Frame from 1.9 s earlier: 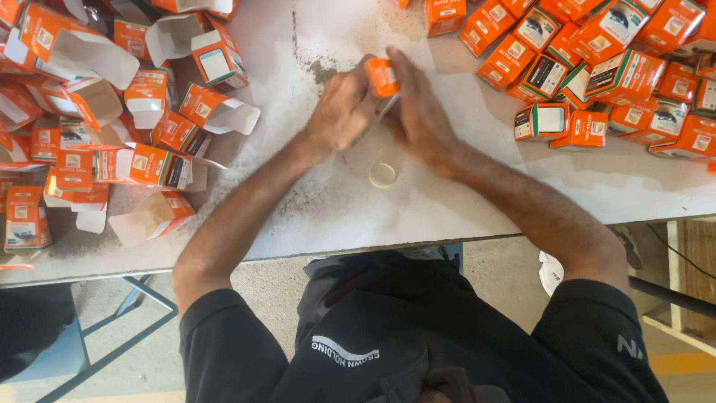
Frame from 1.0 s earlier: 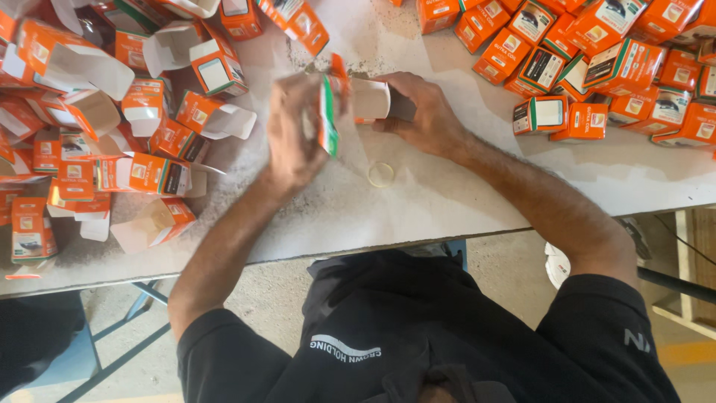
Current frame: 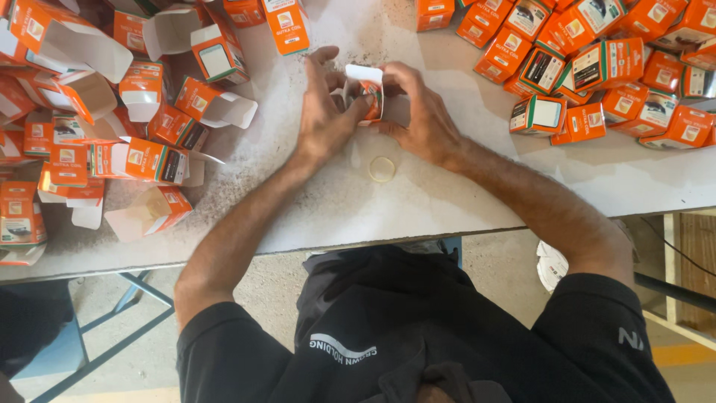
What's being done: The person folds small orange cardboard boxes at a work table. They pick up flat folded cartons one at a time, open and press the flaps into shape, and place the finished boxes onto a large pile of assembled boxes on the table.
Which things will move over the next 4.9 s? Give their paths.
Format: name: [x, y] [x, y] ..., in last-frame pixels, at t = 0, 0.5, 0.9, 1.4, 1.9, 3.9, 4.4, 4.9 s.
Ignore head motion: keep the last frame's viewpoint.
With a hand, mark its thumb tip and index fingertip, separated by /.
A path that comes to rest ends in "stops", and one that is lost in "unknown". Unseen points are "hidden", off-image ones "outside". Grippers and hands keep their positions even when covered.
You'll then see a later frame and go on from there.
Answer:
small orange cardboard box: [286, 25] [286, 25] [286, 25] [286, 25] [286, 25] [378, 107] [375, 89] [372, 96]
orange and green packet: hidden hidden hidden hidden hidden [341, 8] [379, 104] [379, 102]
left hand: [365, 99]/[348, 75] [345, 94]/[361, 89] [356, 92]/[351, 93] [369, 125]/[366, 103] [364, 127]/[356, 111] [332, 29]/[335, 6] [371, 123]/[378, 97] [373, 103]/[371, 89]
right hand: [370, 129]/[380, 72] [373, 130]/[368, 99] [369, 129]/[375, 107] [374, 122]/[392, 89] [385, 110]/[377, 74] [382, 134]/[387, 85] [381, 130]/[382, 89] [376, 133]/[381, 89]

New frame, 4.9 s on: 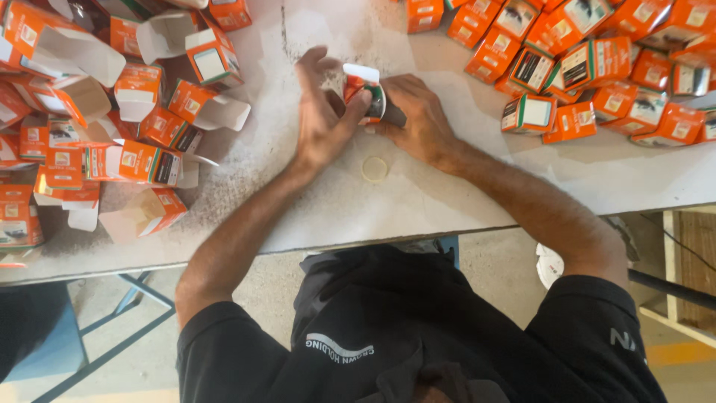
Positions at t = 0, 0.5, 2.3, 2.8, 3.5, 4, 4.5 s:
small orange cardboard box: [362, 93] [360, 91] [435, 23] hidden hidden hidden hidden
small orange cardboard box: hidden hidden hidden [415, 61] [369, 105] [377, 103] [365, 105]
orange and green packet: hidden hidden hidden hidden [307, 48] [369, 85] [369, 106]
left hand: [365, 101]/[363, 87] [357, 106]/[362, 85] [346, 41]/[338, 19] [404, 55]/[418, 33] [296, 63]/[302, 37] [364, 118]/[369, 94] [358, 100]/[351, 76]
right hand: [368, 131]/[372, 87] [371, 126]/[365, 87] [407, 60]/[447, 4] [399, 86]/[429, 30] [371, 130]/[375, 84] [372, 124]/[379, 88] [366, 135]/[371, 87]

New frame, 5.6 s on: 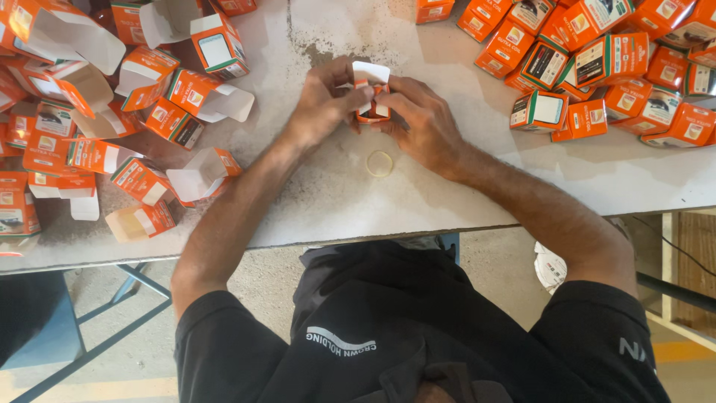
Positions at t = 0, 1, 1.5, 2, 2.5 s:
small orange cardboard box: hidden [258, 133] [352, 103] [377, 91] [375, 85]
left hand: [364, 91]/[371, 84] [382, 142]/[373, 120] [324, 135]/[310, 96] [312, 9]/outside unknown
right hand: [374, 127]/[379, 99] [382, 125]/[389, 79] [366, 163]/[367, 96] [375, 121]/[387, 79] [376, 114]/[386, 69]

